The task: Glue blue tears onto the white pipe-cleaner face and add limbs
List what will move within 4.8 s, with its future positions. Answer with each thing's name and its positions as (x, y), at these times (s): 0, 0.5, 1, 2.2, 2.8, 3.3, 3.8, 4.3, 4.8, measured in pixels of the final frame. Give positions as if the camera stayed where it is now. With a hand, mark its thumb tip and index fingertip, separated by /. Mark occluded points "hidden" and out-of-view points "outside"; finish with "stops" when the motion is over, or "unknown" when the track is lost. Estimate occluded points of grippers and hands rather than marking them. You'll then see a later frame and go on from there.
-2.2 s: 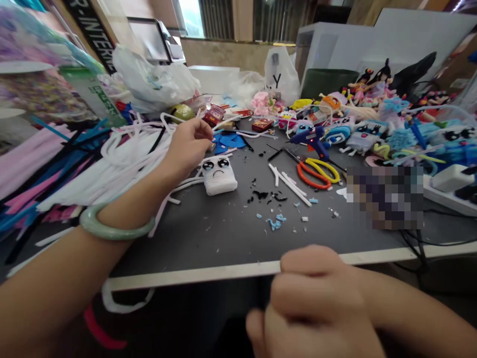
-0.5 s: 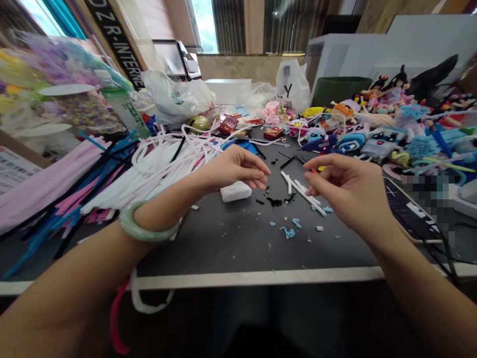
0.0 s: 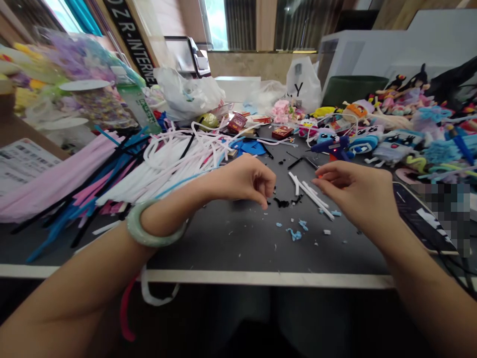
left hand: (271, 210)/(266, 203) (261, 173)/(264, 167) (241, 167)/(242, 156) (212, 172)/(208, 170) (212, 164)/(208, 162) (211, 158)/(212, 155) (211, 159)/(216, 155) (217, 161)/(220, 152) (219, 157)/(222, 150)
right hand: (314, 180)/(315, 176) (311, 184)/(317, 186) (313, 185)/(317, 189) (313, 192)/(314, 194) (310, 193)/(312, 195) stops

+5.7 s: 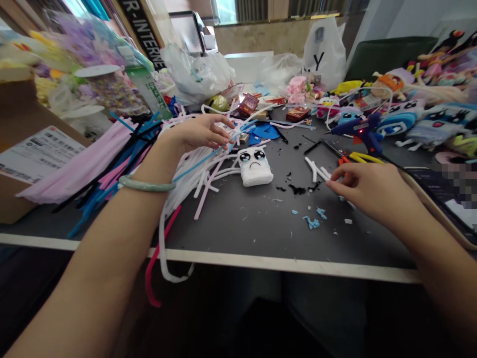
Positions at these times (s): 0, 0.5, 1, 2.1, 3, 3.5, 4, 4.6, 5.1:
left hand: (230, 145)/(235, 132) (227, 149)/(228, 140) (214, 155)/(218, 149) (240, 137)/(236, 130) (282, 187)/(285, 184) (277, 151)/(274, 149) (252, 150)/(245, 146) (252, 132)/(246, 141) (250, 127)/(239, 135)

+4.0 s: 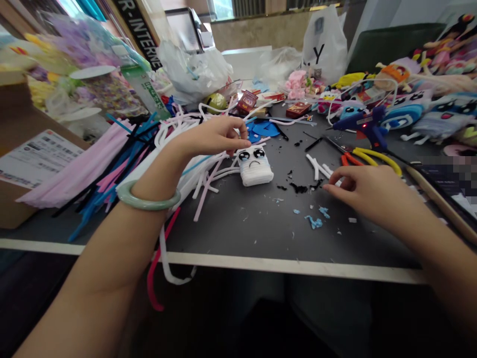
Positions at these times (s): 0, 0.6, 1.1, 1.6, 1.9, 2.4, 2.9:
left hand: (251, 149)/(244, 145) (250, 129)/(244, 139) (248, 125)/(237, 133) (214, 141)/(206, 136) (213, 148)/(215, 146) (210, 150)/(210, 148) (213, 140)/(207, 136)

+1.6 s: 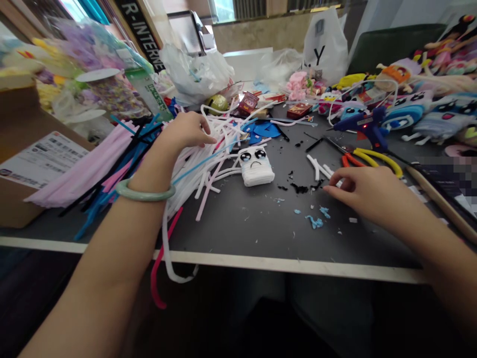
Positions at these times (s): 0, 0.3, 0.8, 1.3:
left hand: (215, 142)/(208, 136) (215, 149)/(217, 147) (211, 151)/(212, 149) (214, 140)/(209, 137)

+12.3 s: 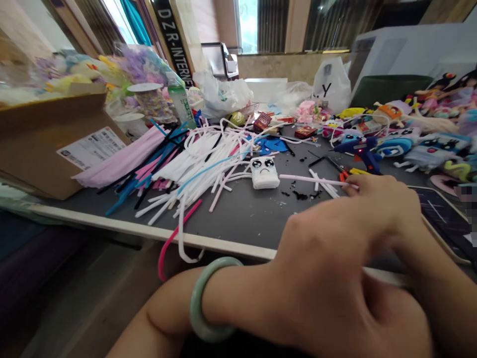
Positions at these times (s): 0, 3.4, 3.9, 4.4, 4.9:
light pink pipe cleaner: (315, 180) (311, 187) (313, 187) (319, 187) (328, 188)

